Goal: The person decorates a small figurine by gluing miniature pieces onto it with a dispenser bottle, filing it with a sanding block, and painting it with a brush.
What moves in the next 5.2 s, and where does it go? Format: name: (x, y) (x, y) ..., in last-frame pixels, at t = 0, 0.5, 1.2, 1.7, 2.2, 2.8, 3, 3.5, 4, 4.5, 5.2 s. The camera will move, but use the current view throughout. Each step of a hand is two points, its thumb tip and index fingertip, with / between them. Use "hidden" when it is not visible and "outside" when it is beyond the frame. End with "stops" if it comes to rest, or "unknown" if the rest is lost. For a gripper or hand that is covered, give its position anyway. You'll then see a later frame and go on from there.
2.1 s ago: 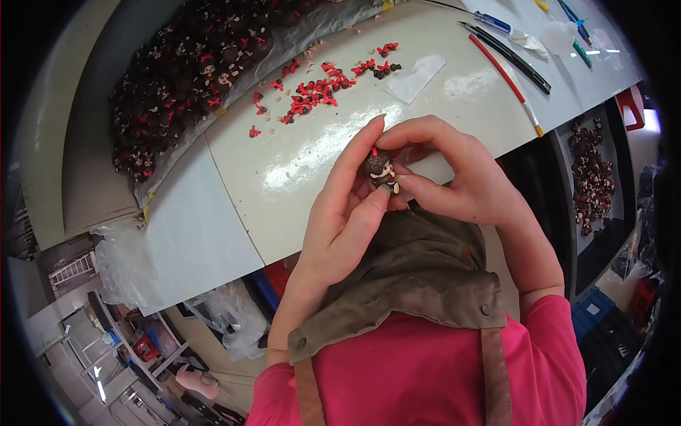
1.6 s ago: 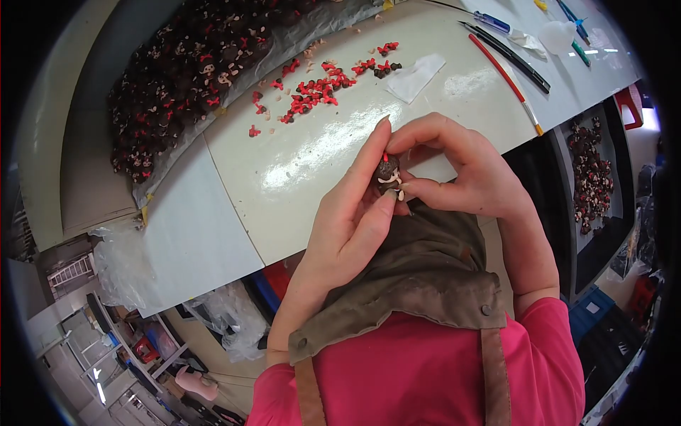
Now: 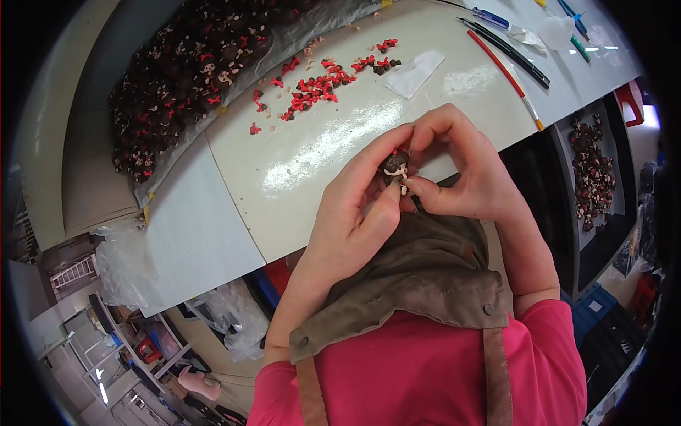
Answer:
left hand: (391, 190)/(402, 130) (391, 190)/(401, 132) (392, 187)/(402, 131) (391, 188)/(399, 130) (391, 188)/(401, 132) (391, 188)/(401, 132) (391, 188)/(402, 132) (391, 188)/(402, 132) (391, 189)/(402, 133) (391, 189)/(381, 115) (393, 188)/(372, 111)

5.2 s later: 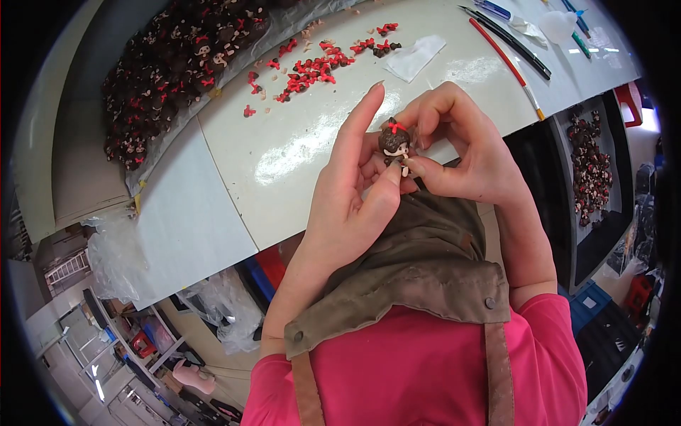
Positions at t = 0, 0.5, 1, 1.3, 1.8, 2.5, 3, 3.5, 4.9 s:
left hand: (393, 170)/(371, 90) (385, 168)/(379, 97) (386, 169)/(385, 101) (387, 168)/(388, 103) (383, 167)/(386, 105) (384, 162)/(387, 105) (382, 156)/(381, 105) (373, 145)/(385, 104) (379, 168)/(387, 118)
right hand: (413, 164)/(426, 130) (411, 161)/(416, 125) (412, 160)/(414, 123) (411, 161)/(414, 125) (415, 161)/(417, 124) (410, 168)/(421, 127) (407, 163)/(416, 127) (408, 168)/(418, 127) (404, 163)/(420, 145)

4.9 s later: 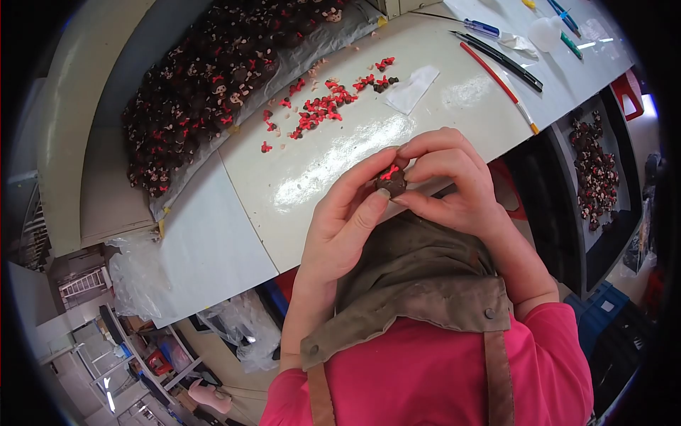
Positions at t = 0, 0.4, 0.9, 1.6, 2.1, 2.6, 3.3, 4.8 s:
brown doll figurine with red bow: (392, 181) (382, 181) (383, 181) (387, 177) (398, 178) (406, 175) (607, 166) hidden
left hand: (381, 198)/(387, 153) (371, 188)/(373, 141) (361, 179)/(377, 144) (364, 173)/(380, 148) (374, 168)/(393, 154) (388, 174)/(400, 156) (196, 69)/(186, 56) (340, 196)/(341, 164)
right hand: (404, 192)/(415, 176) (397, 202)/(410, 175) (398, 201)/(409, 183) (393, 199)/(407, 171) (396, 199)/(413, 165) (403, 192)/(416, 157) (599, 163)/(602, 153) (379, 205)/(379, 186)

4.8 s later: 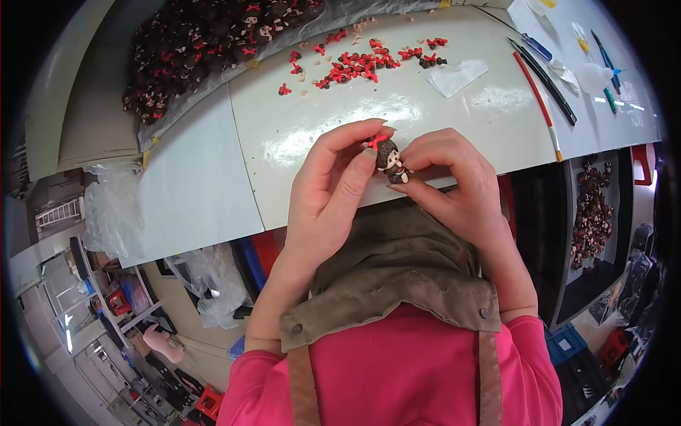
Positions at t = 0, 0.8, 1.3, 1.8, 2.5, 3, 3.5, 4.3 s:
brown doll figurine with red bow: (390, 161) (394, 163) (392, 163) (393, 164) (435, 156) (434, 157) (435, 159) (414, 148)
left hand: (368, 159)/(375, 124) (369, 160)/(382, 127) (368, 160)/(383, 125) (373, 162)/(387, 129) (434, 176)/(428, 115) (429, 174)/(429, 116) (427, 173)/(435, 121) (395, 131)/(407, 99)
right hand: (402, 180)/(411, 160) (401, 185)/(409, 166) (399, 186)/(406, 170) (400, 189)/(405, 174) (549, 168)/(561, 158) (509, 176)/(519, 167) (505, 178)/(513, 171) (442, 189)/(455, 170)

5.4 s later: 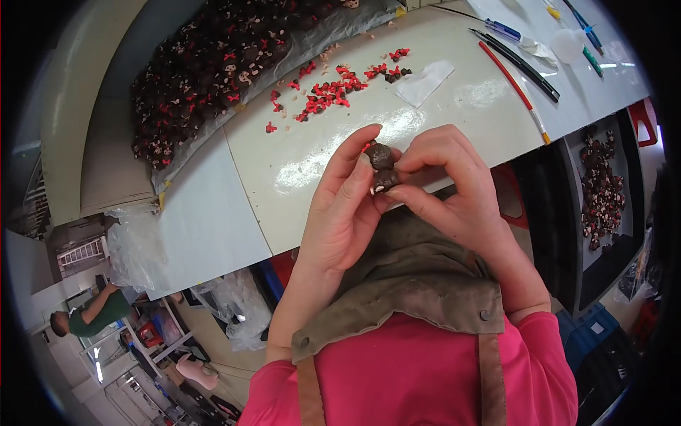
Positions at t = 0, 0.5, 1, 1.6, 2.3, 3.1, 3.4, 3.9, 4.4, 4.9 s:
left hand: (357, 162)/(372, 127) (354, 162)/(372, 126) (356, 159)/(379, 129) (355, 162)/(377, 131) (359, 161)/(382, 130) (359, 164)/(380, 130) (357, 161)/(382, 131) (348, 158)/(388, 133) (336, 152)/(394, 135) (338, 155)/(393, 136)
right hand: (398, 190)/(406, 162) (393, 190)/(403, 162) (405, 181)/(408, 164) (392, 190)/(404, 170) (392, 195)/(403, 169) (394, 192)/(403, 177) (395, 198)/(408, 175) (391, 190)/(404, 153) stops

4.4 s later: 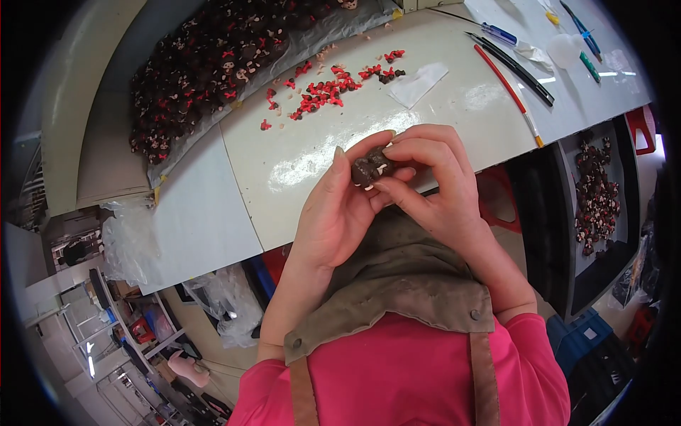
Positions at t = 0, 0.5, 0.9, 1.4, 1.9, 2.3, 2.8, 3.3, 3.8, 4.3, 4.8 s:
brown doll figurine with red bow: (372, 167) (371, 168) (367, 171) (379, 176) (385, 176) (377, 171) (374, 167) (377, 166) (377, 168) (383, 167) (378, 162)
left hand: (326, 150)/(385, 134) (328, 153)/(383, 135) (330, 163)/(371, 141) (361, 169)/(377, 147) (371, 166)/(380, 146) (394, 192)/(370, 141) (377, 188)/(355, 139) (367, 186)/(358, 138) (350, 172)/(362, 140) (351, 170)/(365, 141) (345, 154)/(364, 133)
right hand: (384, 180)/(395, 152) (383, 178)/(393, 152) (381, 195)/(392, 156) (378, 208)/(397, 167) (385, 196)/(399, 166) (391, 195)/(400, 174) (391, 192)/(398, 168) (390, 188)/(393, 167) (391, 187)/(394, 168) (396, 190)/(400, 164) (399, 191)/(401, 156)

